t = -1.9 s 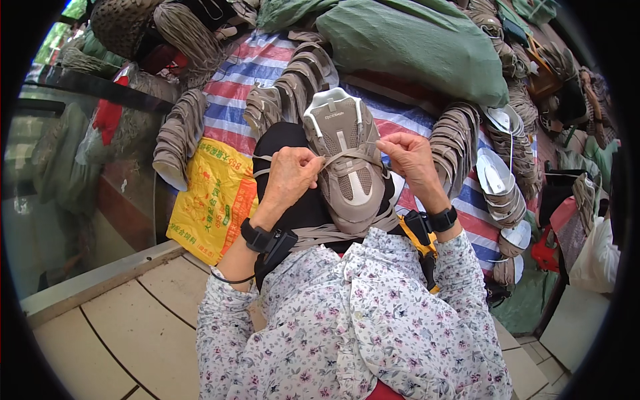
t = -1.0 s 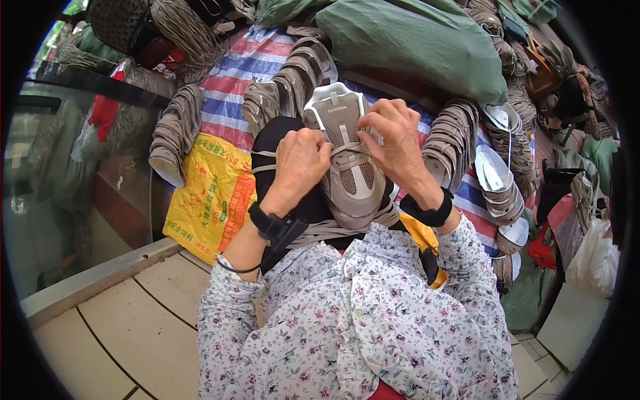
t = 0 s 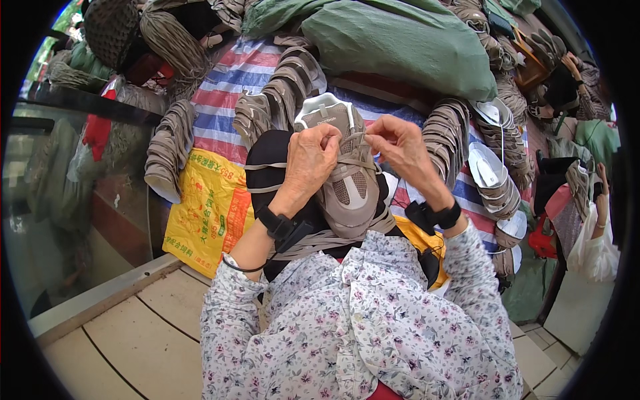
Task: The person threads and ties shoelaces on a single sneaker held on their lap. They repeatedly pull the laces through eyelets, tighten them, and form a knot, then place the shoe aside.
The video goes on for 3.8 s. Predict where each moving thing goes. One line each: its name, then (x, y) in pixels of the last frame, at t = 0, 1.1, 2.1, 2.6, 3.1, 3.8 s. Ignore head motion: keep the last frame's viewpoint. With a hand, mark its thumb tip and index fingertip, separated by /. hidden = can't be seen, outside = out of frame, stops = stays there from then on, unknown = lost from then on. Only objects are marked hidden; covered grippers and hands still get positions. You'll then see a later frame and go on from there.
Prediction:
flat taupe shoelace: (349, 160) (339, 156) (336, 156) (343, 158) (335, 155) (340, 157)
left hand: (337, 137)/(339, 135) (303, 140)/(303, 140) (155, 170)/(155, 169) (94, 225)/(94, 225) (228, 172)/(232, 162) (307, 173)/(308, 175)
right hand: (368, 136)/(369, 137) (393, 135)/(393, 137) (363, 157)/(360, 157) (373, 146)/(368, 143) (366, 145)/(365, 140) (393, 106)/(387, 107)

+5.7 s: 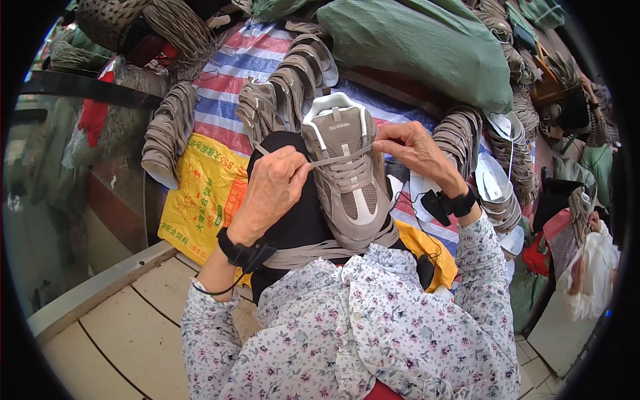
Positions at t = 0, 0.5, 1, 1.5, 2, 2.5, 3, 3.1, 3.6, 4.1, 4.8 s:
taupe sneaker upper with white trim: (348, 172) (352, 169) (354, 160) (355, 170) (350, 169) (348, 177) (348, 177) (348, 177) (346, 175) (346, 176) (348, 188)
flat taupe shoelace: (345, 161) (347, 155) (345, 146) (343, 155) (342, 155) (343, 163) (346, 167) (346, 167) (345, 166) (343, 167) (336, 182)
left hand: (309, 165)/(302, 167) (196, 181)/(205, 180) (108, 227)/(111, 226) (94, 235)/(95, 233) (116, 187)/(121, 179) (314, 151)/(310, 153) (316, 171)/(310, 174) (317, 172)/(310, 176) (315, 168)/(307, 171) (309, 161)/(299, 164) (313, 167)/(308, 170)
right hand: (375, 148)/(377, 150) (417, 148)/(420, 150) (479, 150)/(477, 149) (520, 178)/(519, 169) (538, 184)/(536, 184) (436, 158)/(432, 156) (391, 156)/(389, 154) (388, 157)/(385, 155) (377, 151)/(378, 152) (370, 146)/(372, 139) (331, 167)/(324, 163)

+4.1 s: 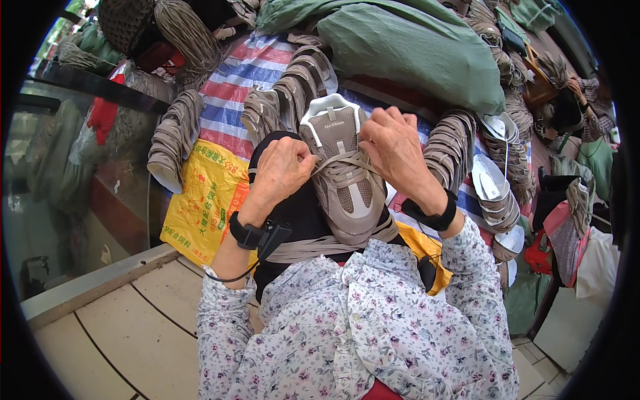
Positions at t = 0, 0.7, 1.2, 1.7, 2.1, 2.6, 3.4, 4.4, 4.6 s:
flat taupe shoelace: (342, 161) (336, 175) (336, 176) (357, 167) (351, 166) (358, 163) (335, 163) stops
left hand: (311, 157)/(302, 161) (315, 162)/(310, 165) (309, 160)/(308, 165) (348, 145)/(350, 138) (351, 151)/(355, 144) (341, 145)/(339, 145) (197, 158)/(197, 156) (144, 168)/(146, 164) (265, 179)/(271, 172)
right hand: (367, 141)/(368, 134) (331, 161)/(325, 158) (330, 163)/(325, 157) (377, 148)/(378, 146) (363, 155)/(363, 156) (393, 147)/(395, 146) (359, 165)/(359, 161) (364, 152)/(360, 144) (364, 150)/(365, 144)

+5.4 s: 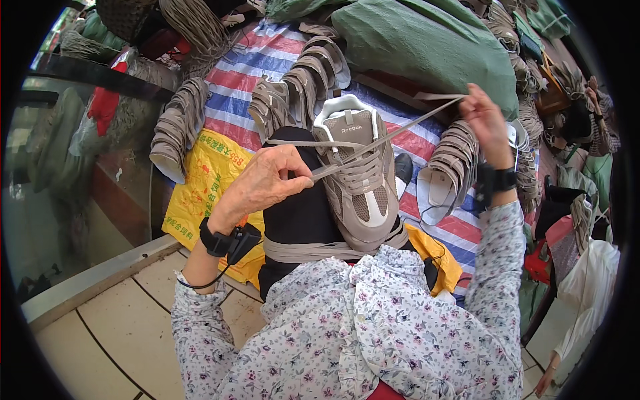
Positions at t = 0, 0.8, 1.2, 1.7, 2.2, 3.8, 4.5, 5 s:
taupe sneaker upper with white trim: (359, 175) (362, 175) (360, 174) (363, 175) (361, 180) (351, 194) (364, 174) (362, 176)
flat taupe shoelace: (355, 160) (357, 161) (355, 160) (358, 155) (379, 147) (339, 175) (357, 161) (358, 161)
left hand: (309, 180)/(311, 176) (346, 144)/(344, 137) (338, 154)/(342, 144) (341, 143)/(346, 129) (371, 158)/(372, 146) (106, 201)/(107, 195) (180, 188)/(179, 181) (247, 191)/(253, 186)
right hand: (477, 91)/(469, 85) (375, 139)/(366, 130) (355, 153)/(346, 147) (373, 141)/(367, 144) (507, 124)/(501, 120) (553, 139)/(554, 129) (387, 146)/(383, 143) (375, 146)/(372, 144)

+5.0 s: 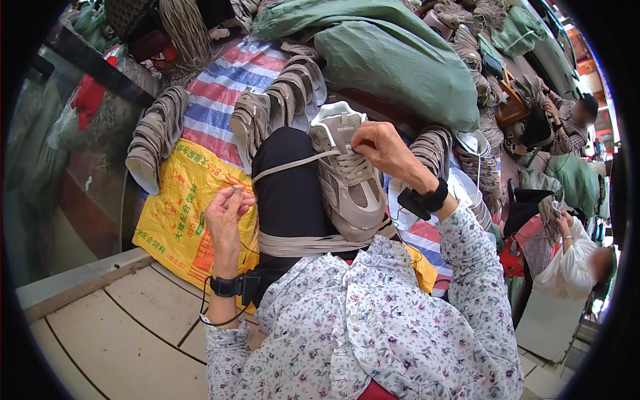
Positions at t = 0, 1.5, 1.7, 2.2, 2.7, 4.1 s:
taupe sneaker upper with white trim: (349, 174) (362, 168) (357, 167) (373, 170) (371, 173) (357, 174)
flat taupe shoelace: (346, 160) (354, 155) (350, 156) (368, 157) (366, 161) (352, 162)
left hand: (237, 189)/(242, 187) (335, 165)/(343, 171) (330, 186)/(333, 197) (318, 151)/(320, 155) (333, 152)/(327, 162) (322, 141)/(315, 145)
right hand: (361, 147)/(358, 146) (325, 269)/(315, 261) (352, 185)/(347, 164) (357, 335)/(355, 323) (358, 365)/(363, 346) (299, 298)/(297, 290)

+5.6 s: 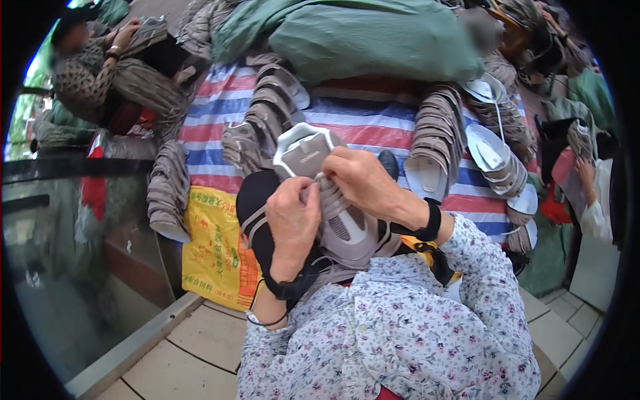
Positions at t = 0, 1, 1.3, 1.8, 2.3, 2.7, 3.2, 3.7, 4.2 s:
left hand: (313, 185)/(309, 185) (307, 185)/(310, 186) (315, 203)/(320, 198) (310, 184)/(306, 185) (189, 203)/(201, 194) (121, 245)/(127, 243) (273, 194)/(272, 181) (297, 184)/(297, 196) (284, 186)/(278, 197)
right hand: (335, 177)/(332, 173) (337, 184)/(325, 173) (356, 164)/(343, 152) (352, 155)/(350, 150) (462, 101)/(460, 102) (514, 129)/(513, 130) (397, 140)/(391, 137) (341, 172)/(337, 165) (342, 178)/(343, 171)

